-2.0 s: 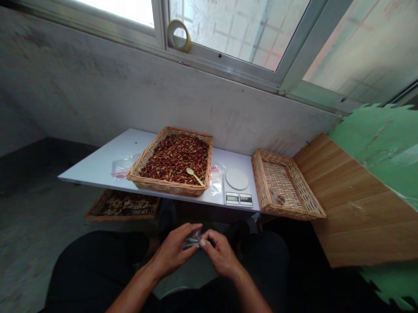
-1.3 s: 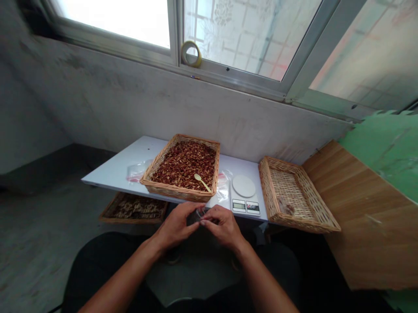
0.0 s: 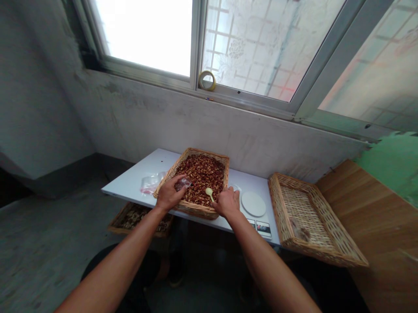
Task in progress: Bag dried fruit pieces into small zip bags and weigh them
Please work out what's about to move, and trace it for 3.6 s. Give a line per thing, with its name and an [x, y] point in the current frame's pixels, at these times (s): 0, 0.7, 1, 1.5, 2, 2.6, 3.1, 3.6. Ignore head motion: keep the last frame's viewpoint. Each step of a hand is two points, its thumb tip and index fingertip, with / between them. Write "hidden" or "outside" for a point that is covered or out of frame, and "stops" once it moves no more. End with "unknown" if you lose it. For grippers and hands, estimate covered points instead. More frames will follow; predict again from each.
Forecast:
pale yellow plastic spoon: [211, 196] [205, 185] [203, 194] [200, 193] [203, 193] [202, 187] [201, 183] [199, 178]
right hand: [213, 202]/[219, 201] [214, 190]/[212, 189] [209, 196]/[206, 195] [206, 192]/[207, 198] [209, 194]/[209, 199] [203, 190]/[201, 191] unknown

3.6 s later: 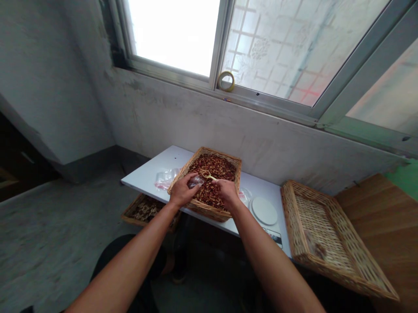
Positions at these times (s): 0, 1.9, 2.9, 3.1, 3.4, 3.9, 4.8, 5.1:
pale yellow plastic spoon: [212, 178] hidden hidden [211, 189] [213, 187] [212, 182] [211, 180] [219, 191]
left hand: [200, 184]/[198, 174] [202, 185]/[198, 175] [201, 184]/[197, 174] [201, 185]/[198, 175] [201, 185]/[198, 175] [202, 187]/[200, 175] [202, 185]/[200, 175] [195, 175]/[198, 172]

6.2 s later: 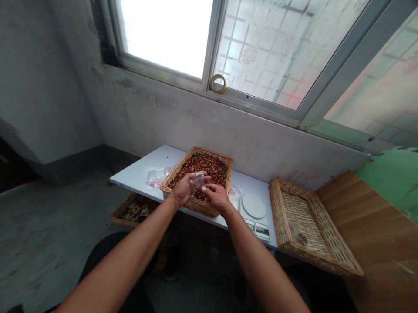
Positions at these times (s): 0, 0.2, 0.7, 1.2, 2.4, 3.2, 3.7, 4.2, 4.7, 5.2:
small clear zip bag: [197, 182] [205, 181] [215, 189] [219, 189] [255, 206] [255, 207] [255, 207] [254, 203] [316, 218] [302, 236]
left hand: [197, 174]/[207, 173] [204, 175]/[210, 174] [216, 188]/[218, 187] [216, 187]/[216, 186] [205, 187]/[205, 185] [206, 187]/[205, 186] [206, 187]/[205, 185] [206, 188]/[205, 186] stops
right hand: [202, 188]/[199, 188] [207, 187]/[206, 188] [221, 181]/[220, 182] [225, 184]/[224, 187] [256, 203]/[256, 200] [272, 206]/[270, 210] [271, 208]/[269, 210] [250, 206]/[254, 201] [314, 216]/[313, 215] [263, 221]/[262, 215]

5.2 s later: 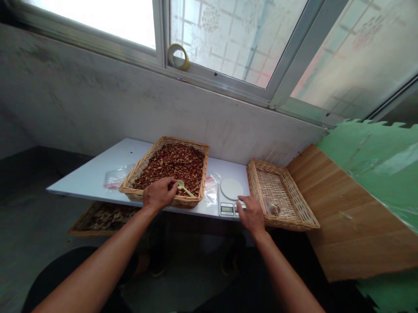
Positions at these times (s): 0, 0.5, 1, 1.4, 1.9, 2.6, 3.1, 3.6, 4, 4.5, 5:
small clear zip bag: hidden [210, 206] [217, 221] [204, 230] [192, 239] [198, 242] [197, 246] [196, 233] [193, 239] [191, 253] [189, 249]
left hand: [176, 184]/[176, 183] [176, 184]/[176, 184] [189, 210]/[190, 210] [197, 227]/[200, 228] [197, 236]/[186, 246] [197, 251]/[197, 252] [192, 244]/[191, 250] [190, 239]/[190, 243] [187, 247]/[191, 241] [192, 276]/[198, 230] [193, 257]/[198, 235]
right hand: [239, 204]/[238, 198] [210, 218]/[207, 211] [226, 218]/[221, 220] [215, 238]/[211, 240] [215, 234]/[213, 233] [202, 244]/[200, 246] [202, 243]/[199, 247] [201, 239]/[200, 241] [198, 244]/[197, 247] [197, 247]/[198, 248] [196, 245]/[200, 242]

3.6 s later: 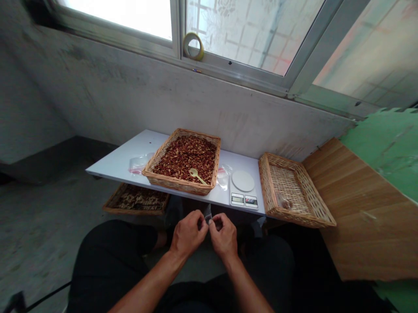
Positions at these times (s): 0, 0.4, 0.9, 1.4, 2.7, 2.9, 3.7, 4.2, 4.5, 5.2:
pale yellow plastic spoon: [197, 177] [197, 177] [197, 177] [197, 177] [197, 177] [197, 177] [197, 177] [197, 177] [197, 176] [200, 168]
small clear zip bag: [208, 216] [205, 220] [204, 232] [202, 228] [203, 221] [202, 223] [197, 214] [187, 183] [181, 167] [173, 164]
left hand: [203, 221]/[203, 224] [200, 227]/[204, 222] [205, 251]/[210, 213] [206, 235]/[210, 217] [197, 231]/[199, 210] [195, 223]/[196, 220] [196, 221]/[207, 206] [189, 188]/[196, 181] [186, 168]/[187, 161] [181, 165]/[178, 156]
right hand: [212, 221]/[212, 223] [210, 225]/[209, 228] [209, 228]/[210, 229] [208, 225]/[212, 224] [214, 219]/[208, 220] [214, 220]/[208, 221] [198, 224]/[191, 218] [183, 193]/[180, 185] [200, 172]/[197, 170] [203, 173]/[204, 174]

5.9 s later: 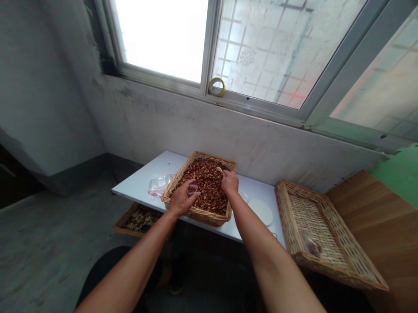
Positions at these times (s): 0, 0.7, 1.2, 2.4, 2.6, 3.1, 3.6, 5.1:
pale yellow plastic spoon: [221, 172] [212, 191] hidden [209, 184] [219, 194] [209, 193] [210, 188] hidden
right hand: [224, 173]/[222, 174] [218, 193]/[213, 194] unknown

